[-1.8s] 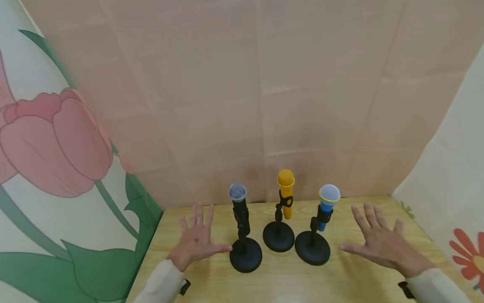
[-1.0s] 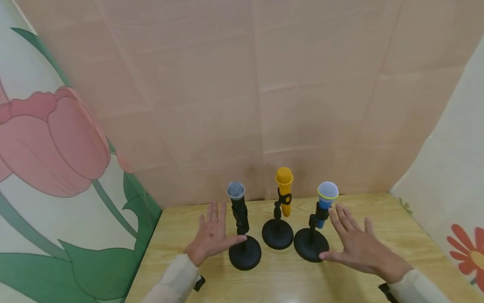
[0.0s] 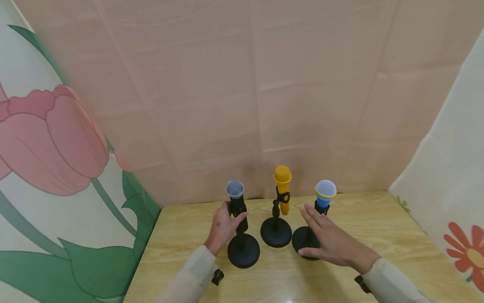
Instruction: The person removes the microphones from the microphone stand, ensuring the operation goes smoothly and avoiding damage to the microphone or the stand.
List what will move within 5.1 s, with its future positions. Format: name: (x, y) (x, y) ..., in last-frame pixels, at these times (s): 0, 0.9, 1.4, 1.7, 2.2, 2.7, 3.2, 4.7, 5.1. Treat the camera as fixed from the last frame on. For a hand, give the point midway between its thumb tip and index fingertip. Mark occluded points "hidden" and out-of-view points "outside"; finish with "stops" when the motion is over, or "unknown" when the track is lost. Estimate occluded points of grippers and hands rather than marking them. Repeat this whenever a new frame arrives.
black microphone with silver head: (238, 205) (253, 213) (261, 219) (264, 220) (264, 219) (263, 219) (262, 220) (261, 211) (260, 208)
black microphone stand: (243, 242) (247, 245) (251, 247) (253, 246) (253, 244) stops
left hand: (250, 208) (262, 218) (268, 223) (270, 223) (266, 226) stops
right hand: (308, 229) (304, 226) (300, 218) (294, 213) (285, 209) (276, 210) (268, 210) (267, 202) (267, 197)

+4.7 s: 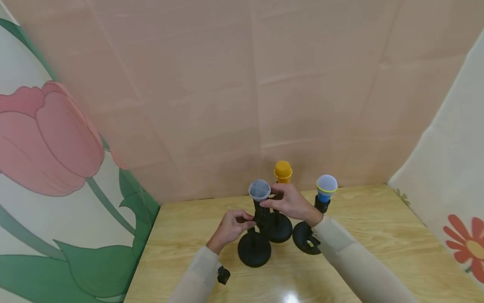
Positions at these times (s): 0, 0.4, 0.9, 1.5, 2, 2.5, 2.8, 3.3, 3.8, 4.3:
black microphone with silver head: (262, 209) (261, 206) (261, 202) (261, 200) (261, 198) (262, 198) (261, 197) (263, 198) (260, 197) (262, 192)
right hand: (268, 199) (268, 195) (268, 190) (268, 189) (268, 187) (269, 186) (269, 185) (268, 186) (266, 184) (268, 179)

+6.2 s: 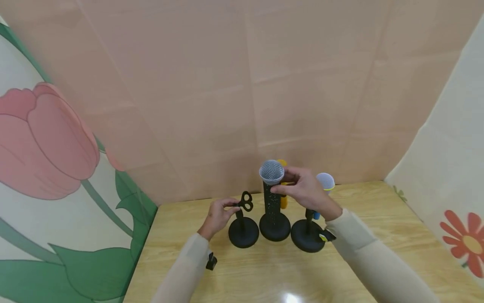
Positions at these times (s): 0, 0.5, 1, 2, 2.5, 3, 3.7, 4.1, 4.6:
black microphone with silver head: (272, 194) (265, 216) (258, 232) (245, 243) hidden hidden (244, 250) stops
black microphone stand: (242, 221) (238, 209) (238, 204) (236, 195) stops
left hand: (249, 206) (246, 192) (245, 187) (243, 179) stops
right hand: (279, 183) (271, 200) (262, 212) (248, 218) unknown

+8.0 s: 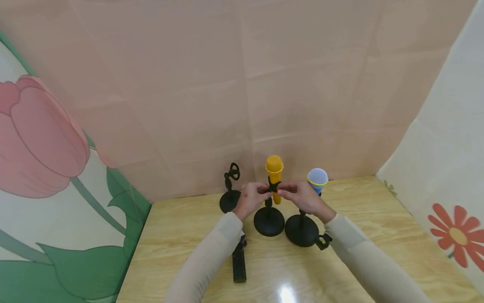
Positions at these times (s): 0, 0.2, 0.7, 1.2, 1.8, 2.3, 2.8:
right hand: (287, 189) (287, 190) (285, 187) (280, 183) (277, 182) stops

